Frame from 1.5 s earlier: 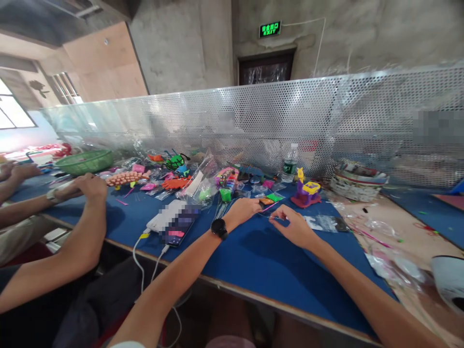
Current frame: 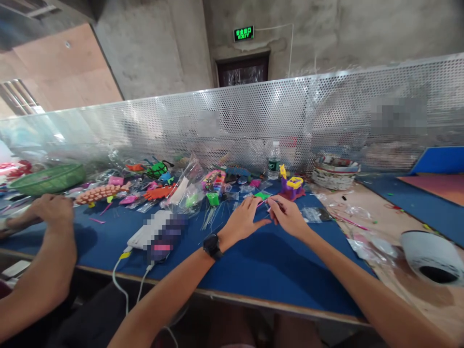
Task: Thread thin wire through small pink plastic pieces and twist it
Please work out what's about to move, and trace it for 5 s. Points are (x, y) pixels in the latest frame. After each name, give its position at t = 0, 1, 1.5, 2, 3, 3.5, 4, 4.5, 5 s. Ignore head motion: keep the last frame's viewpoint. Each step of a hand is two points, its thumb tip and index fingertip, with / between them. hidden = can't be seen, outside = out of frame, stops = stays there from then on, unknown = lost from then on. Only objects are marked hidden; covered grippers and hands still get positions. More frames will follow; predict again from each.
small pink plastic piece: (278, 210) (274, 210) (278, 210) (277, 213) (261, 208) (260, 207) (259, 208) (267, 208) (262, 210)
thin wire: (265, 203) (265, 209) (262, 215) stops
left hand: (271, 221)/(265, 201) (265, 207)/(266, 205) (262, 206)/(264, 205) (262, 210)/(266, 207) (269, 217)/(266, 208) (269, 218)/(266, 209) (261, 213)/(265, 210) (264, 217)/(264, 216) (261, 211)/(266, 204)

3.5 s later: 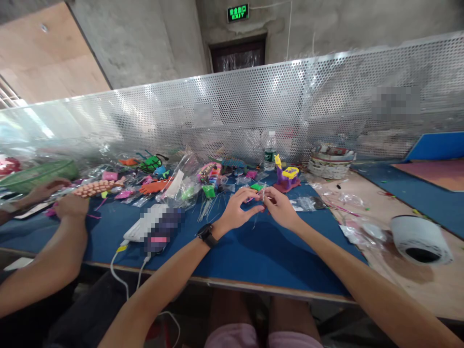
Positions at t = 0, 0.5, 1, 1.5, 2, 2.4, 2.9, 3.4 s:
small pink plastic piece: (255, 197) (254, 198) (261, 198) (257, 200) (256, 198) (261, 199) (267, 200) (273, 201)
thin wire: (260, 204) (259, 204) (259, 206) (259, 206) (258, 203) (260, 203) (261, 207) (262, 188)
left hand: (263, 208)/(261, 199) (256, 203)/(260, 200) (259, 207)/(258, 205) (256, 201)/(261, 194) (250, 192)/(259, 192) (254, 193)/(266, 195) (249, 190)/(265, 201) (243, 184)/(260, 199)
right hand: (260, 196)/(260, 197) (261, 197)/(260, 197) (260, 197)/(259, 197) (263, 196)/(263, 196) (262, 196)/(260, 195) (263, 193)/(258, 195) (260, 195)/(254, 196) (279, 179)/(273, 181)

